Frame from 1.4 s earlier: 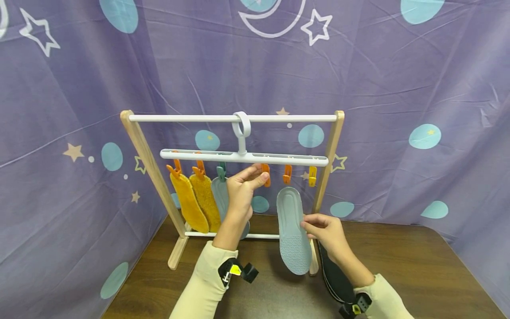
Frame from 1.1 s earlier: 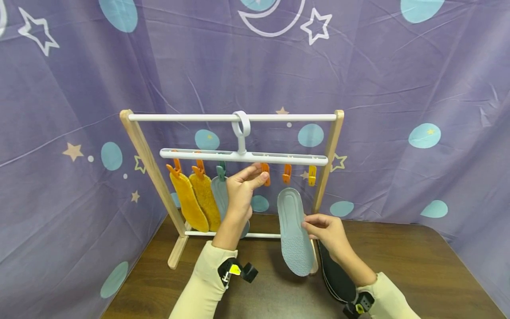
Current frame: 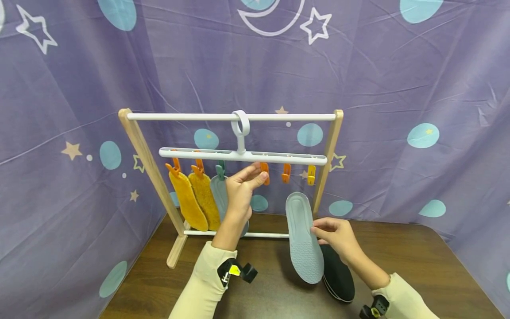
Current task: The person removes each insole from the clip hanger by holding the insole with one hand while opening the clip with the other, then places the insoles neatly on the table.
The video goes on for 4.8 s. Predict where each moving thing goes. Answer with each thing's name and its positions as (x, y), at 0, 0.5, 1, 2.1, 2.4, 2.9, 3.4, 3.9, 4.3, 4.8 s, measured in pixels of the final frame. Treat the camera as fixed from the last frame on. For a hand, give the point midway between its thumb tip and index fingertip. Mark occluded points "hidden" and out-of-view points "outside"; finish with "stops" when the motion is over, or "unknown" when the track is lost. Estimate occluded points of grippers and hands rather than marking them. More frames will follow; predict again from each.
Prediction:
light blue insole: (303, 237) (310, 239) (316, 240) (328, 234) (333, 232) (337, 233) (336, 236) (336, 239) (336, 242) (334, 247)
right hand: (306, 227) (312, 229) (317, 229) (331, 224) (336, 222) (339, 223) (338, 226) (337, 230) (336, 232) (334, 237)

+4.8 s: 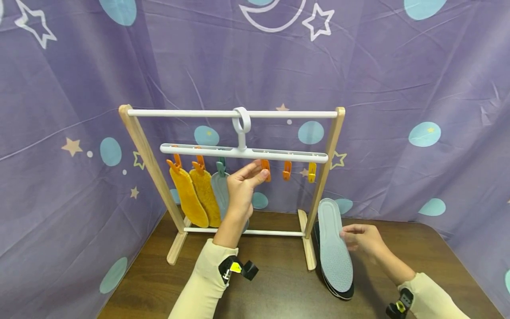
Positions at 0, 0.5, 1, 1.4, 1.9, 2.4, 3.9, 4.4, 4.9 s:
light blue insole: (334, 245) (333, 247) (334, 249) (334, 251) (333, 254) (333, 256) (334, 260) stops
right hand: (334, 234) (333, 236) (334, 238) (334, 240) (333, 242) (333, 244) (333, 249) stops

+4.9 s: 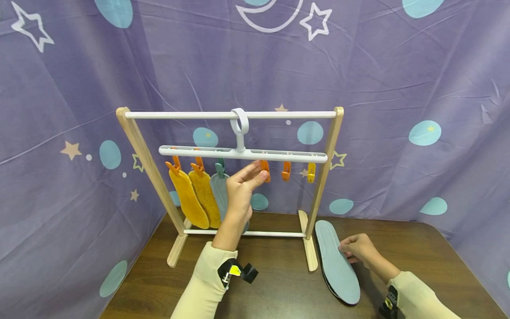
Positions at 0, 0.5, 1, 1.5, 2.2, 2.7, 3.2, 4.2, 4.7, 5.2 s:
left hand: (258, 167) (258, 167) (257, 166) (258, 165) (258, 165) (258, 166) (258, 166) (257, 166) (254, 167) (245, 167)

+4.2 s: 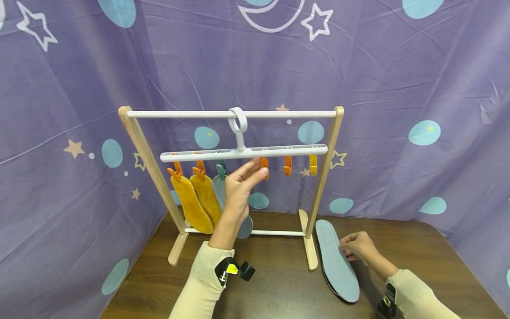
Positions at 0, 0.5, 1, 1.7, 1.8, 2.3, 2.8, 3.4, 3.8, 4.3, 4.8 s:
light blue insole: (335, 260) (334, 243) stops
light blue insole: (222, 198) (222, 198) (222, 198) (222, 198) (222, 198) (222, 198) (222, 198) (222, 198) (236, 208) (234, 214) (236, 217)
left hand: (258, 165) (256, 166) (246, 166) (205, 162) (204, 163) (207, 164) (212, 163) stops
right hand: (335, 247) (335, 245) (334, 240) (301, 212) (294, 209) (265, 200) (254, 196) (242, 199) (238, 204) (237, 209) (238, 210)

